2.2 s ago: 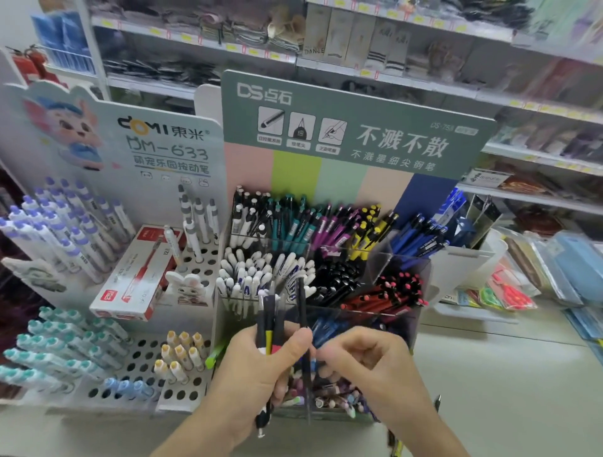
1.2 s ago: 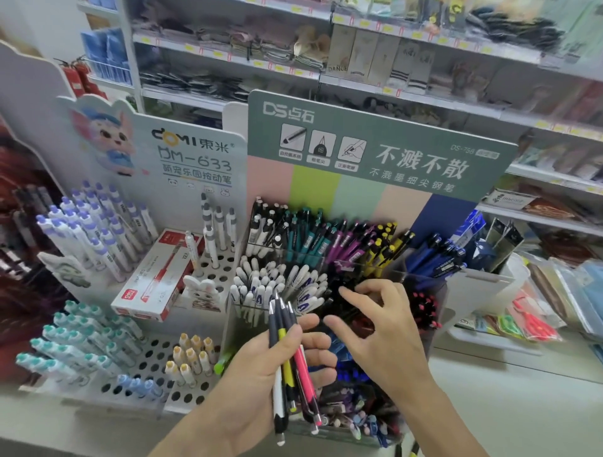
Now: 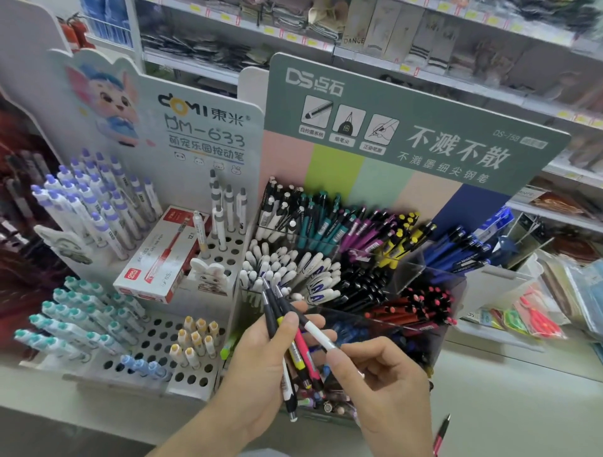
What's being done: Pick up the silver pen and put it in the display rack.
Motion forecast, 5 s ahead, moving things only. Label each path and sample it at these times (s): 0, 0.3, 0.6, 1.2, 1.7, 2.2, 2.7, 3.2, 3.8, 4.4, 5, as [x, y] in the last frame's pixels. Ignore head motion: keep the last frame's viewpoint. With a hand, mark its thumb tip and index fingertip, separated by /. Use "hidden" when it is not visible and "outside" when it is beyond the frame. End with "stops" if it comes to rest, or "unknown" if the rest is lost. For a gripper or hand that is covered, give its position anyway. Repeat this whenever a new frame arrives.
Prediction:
pair of white pens with black grips: [303, 347] [298, 350] [299, 350] [370, 342] [329, 290] [288, 199] [273, 211] hidden hidden hidden hidden
pink pen with black grip: [302, 349] [293, 335] [293, 336] [301, 390] [264, 342] [228, 298] [227, 264] [243, 280] [278, 295] [395, 312] [448, 314]
yellow pen with black grip: [294, 352] [295, 351] [293, 345] [288, 330] [239, 301] [207, 241] [216, 257] [231, 269] [257, 283] [278, 291] [343, 315]
left hand: [294, 314]/[309, 304] [279, 292]/[313, 302] [278, 294]/[310, 308] [317, 312]/[324, 320] [271, 286]/[274, 309] [249, 238]/[247, 225] [246, 259]/[258, 239] [256, 265]/[267, 240] [270, 269]/[282, 263] [298, 289]/[309, 284] [348, 335]/[362, 319]
right hand: [328, 367]/[336, 362] [295, 395]/[315, 384] [288, 408]/[310, 377] [441, 383]/[405, 338] [368, 289]/[359, 275] [307, 187]/[301, 174] [284, 219]/[277, 186] [272, 209]/[256, 185] [295, 319]/[305, 307] [452, 331]/[431, 307] [461, 311]/[471, 300]

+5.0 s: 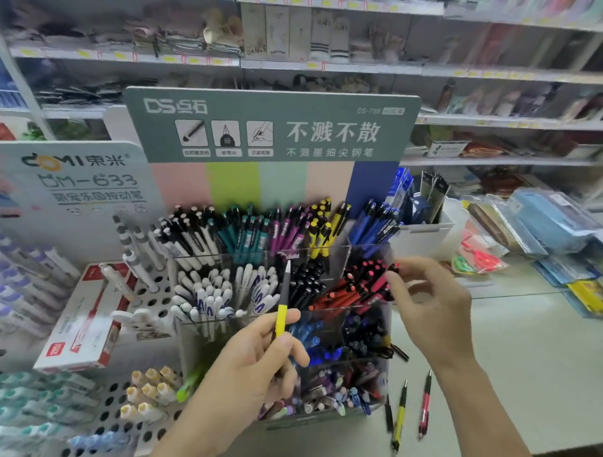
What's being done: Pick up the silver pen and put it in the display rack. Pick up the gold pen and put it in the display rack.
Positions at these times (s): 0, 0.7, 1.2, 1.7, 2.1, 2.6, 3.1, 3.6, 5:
pink pen with black grip: [380, 282] [369, 293] hidden hidden hidden hidden hidden hidden hidden
yellow pen with black grip: [282, 316] [300, 322] [322, 326] [386, 229] [336, 227] hidden hidden hidden hidden
yellow pen with black grip: [399, 416] [399, 416] [399, 416] [399, 416] [399, 416] [399, 416] [419, 411] [401, 403] [404, 429]
pink pen with black grip: [425, 404] [425, 404] [425, 404] [425, 404] [425, 404] [425, 404] [425, 396] [408, 391] [406, 428]
slim black pen: [388, 412] [388, 412] [388, 412] [388, 412] [388, 412] [388, 412] [388, 412] [389, 383] [393, 431]
bunch of slim black pens: hidden hidden hidden hidden hidden [408, 335] [408, 335] [408, 335] [404, 319]
left hand: [289, 333]/[301, 313] [312, 352]/[319, 327] [315, 339]/[334, 331] [328, 273]/[316, 244] [322, 239]/[319, 213] [417, 322]/[417, 321] [415, 438]/[407, 428] [414, 425]/[383, 406] [408, 455]/outside
right hand: [390, 275]/[394, 263] [363, 283]/[370, 270] [333, 326]/[332, 295] [360, 246]/[372, 232] [339, 225]/[339, 214] [461, 317]/[463, 314] [404, 411]/[422, 390] [405, 400]/[411, 382] [356, 337]/[365, 336]

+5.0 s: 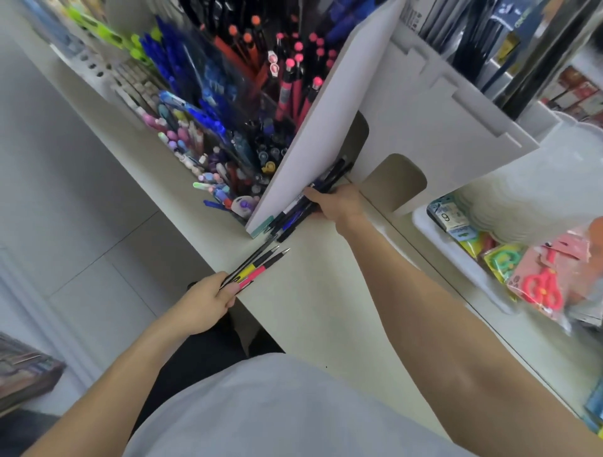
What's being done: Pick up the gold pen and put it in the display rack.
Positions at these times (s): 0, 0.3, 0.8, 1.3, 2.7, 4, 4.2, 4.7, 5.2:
yellow pen with black grip: [251, 269] [249, 270] [249, 267] [270, 270] [354, 294] [323, 315] [325, 329] [321, 349] [288, 321]
pink pen with black grip: [256, 273] [256, 274] [256, 271] [276, 272] hidden [309, 305] [308, 317] [308, 344] hidden
slim black pen: [246, 263] [245, 264] [243, 263] [266, 263] hidden hidden hidden hidden hidden
white pen with blue markings: hidden hidden [343, 163] [353, 192] [363, 249] [322, 248] [334, 266] [330, 292] [297, 255]
bunch of slim black pens: [320, 187] [316, 189] [313, 208] [365, 241] [386, 329] [355, 319] [359, 349] [350, 361] [315, 331]
blue and clear pen: [294, 219] [294, 221] [296, 219] [345, 253] [361, 278] hidden hidden hidden hidden
white pen with black grip: hidden hidden [291, 204] [325, 250] hidden hidden hidden hidden hidden
left hand: [237, 282]/[229, 300] [238, 286]/[236, 301] [241, 281]/[244, 295] [259, 284]/[260, 300] [345, 319]/[340, 319] [345, 265]/[338, 273] [353, 286]/[347, 299] [347, 338]/[345, 326] [319, 292]/[312, 300]
right hand: [306, 191]/[313, 199] [306, 186]/[308, 200] [311, 189]/[307, 191] [349, 224]/[349, 225] [335, 285]/[340, 286] [361, 335]/[367, 315] [362, 300]/[372, 288] [349, 292]/[353, 278] [340, 249]/[343, 251]

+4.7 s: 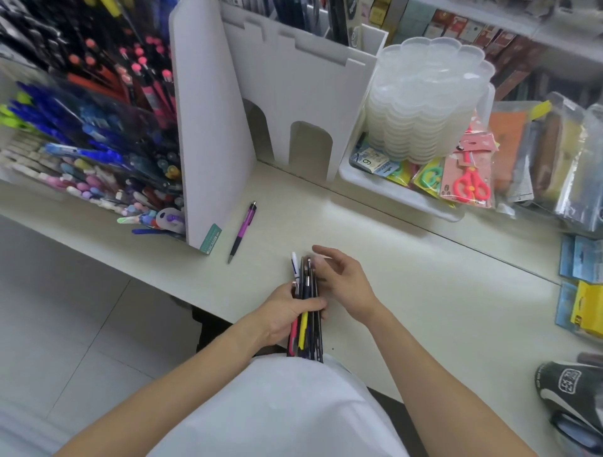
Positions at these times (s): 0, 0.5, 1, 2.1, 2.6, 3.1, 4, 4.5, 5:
yellow pen with black grip: [303, 322] [261, 309] [217, 316] hidden hidden hidden outside outside outside
purple pen with black grip: [242, 231] [242, 231] [260, 244] outside outside outside hidden hidden hidden
white pen with blue markings: [296, 270] [248, 248] [206, 255] outside outside outside outside outside outside
bunch of slim black pens: [314, 311] [269, 295] [230, 302] outside outside outside outside outside outside
left hand: [327, 304]/[323, 295] [283, 273]/[280, 283] [239, 283]/[243, 273] outside outside outside outside outside outside
right hand: [312, 261]/[312, 249] [290, 229]/[294, 229] [256, 224]/[262, 235] outside outside outside outside outside outside

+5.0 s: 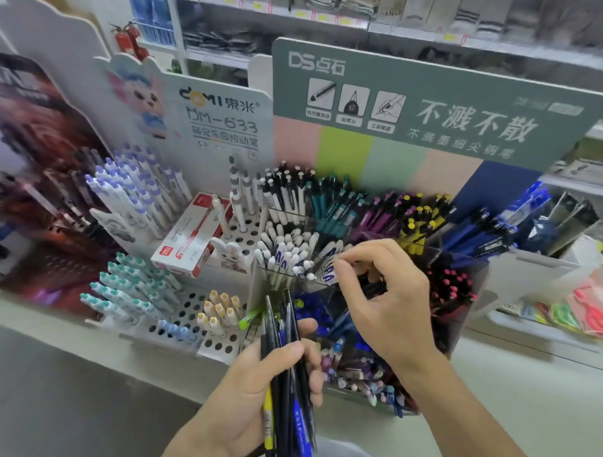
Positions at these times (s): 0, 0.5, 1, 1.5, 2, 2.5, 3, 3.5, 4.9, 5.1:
yellow pen with black grip: [268, 400] [301, 410] [314, 403] [322, 423] [329, 430] [332, 435] [329, 429] [320, 422] [302, 371] [300, 377]
pink pen with black grip: hidden [315, 427] [335, 425] [338, 436] [344, 443] [346, 449] [337, 432] [328, 420] hidden hidden
bunch of slim black pens: [287, 377] [330, 395] [339, 402] [352, 413] [362, 426] [370, 433] [384, 424] [380, 370] [319, 296] [319, 310]
blue and clear pen: [297, 405] [339, 421] [356, 409] [363, 435] [361, 429] [358, 423] [356, 418] [341, 428] [308, 353] [306, 358]
left hand: [316, 350]/[326, 329] [353, 384]/[368, 367] [338, 338]/[349, 345] [366, 372]/[364, 368] [382, 394]/[377, 379] [385, 396]/[382, 385] [373, 382]/[383, 397] [350, 363]/[378, 382] [315, 295]/[338, 317] [325, 305]/[343, 305]
right hand: [340, 263]/[340, 259] [342, 323]/[346, 305] [407, 329]/[443, 338] [353, 344]/[354, 326] [362, 367]/[358, 349] [361, 356]/[361, 342] [408, 354]/[405, 352] [424, 327]/[422, 323] [353, 353]/[350, 350] [339, 358]/[347, 365]

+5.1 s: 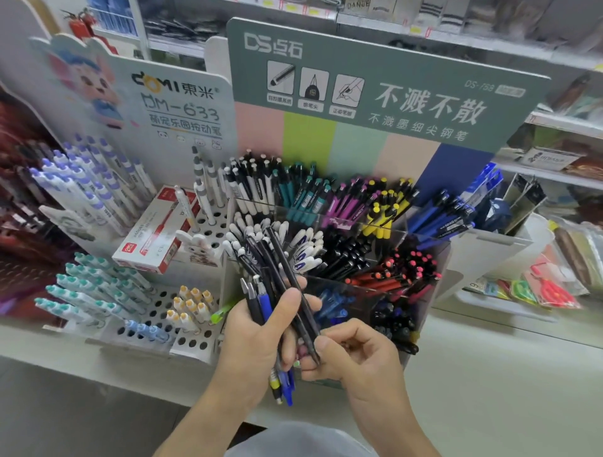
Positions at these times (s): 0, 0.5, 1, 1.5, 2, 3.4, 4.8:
yellow pen with black grip: [270, 363] [266, 409] [276, 416] [273, 391] [288, 375] [302, 377] [277, 355]
pink pen with black grip: hidden hidden hidden hidden [296, 377] [311, 381] [285, 349]
bunch of slim black pens: [289, 297] [326, 369] [339, 381] [429, 256] [345, 257] [338, 258] hidden
blue and clear pen: [276, 344] [281, 400] [293, 407] [284, 387] [303, 377] [319, 384] [288, 323]
left hand: [293, 290]/[312, 290] [335, 360]/[347, 376] [344, 371]/[357, 383] [330, 337]/[335, 351] [325, 335]/[334, 329] [343, 343]/[351, 340] [283, 305]/[287, 280]
right hand: [311, 343]/[320, 349] [329, 317]/[315, 287] [329, 334]/[336, 327] [453, 229]/[465, 233] [341, 241]/[348, 237] [337, 278]/[335, 239] [309, 342]/[329, 326]

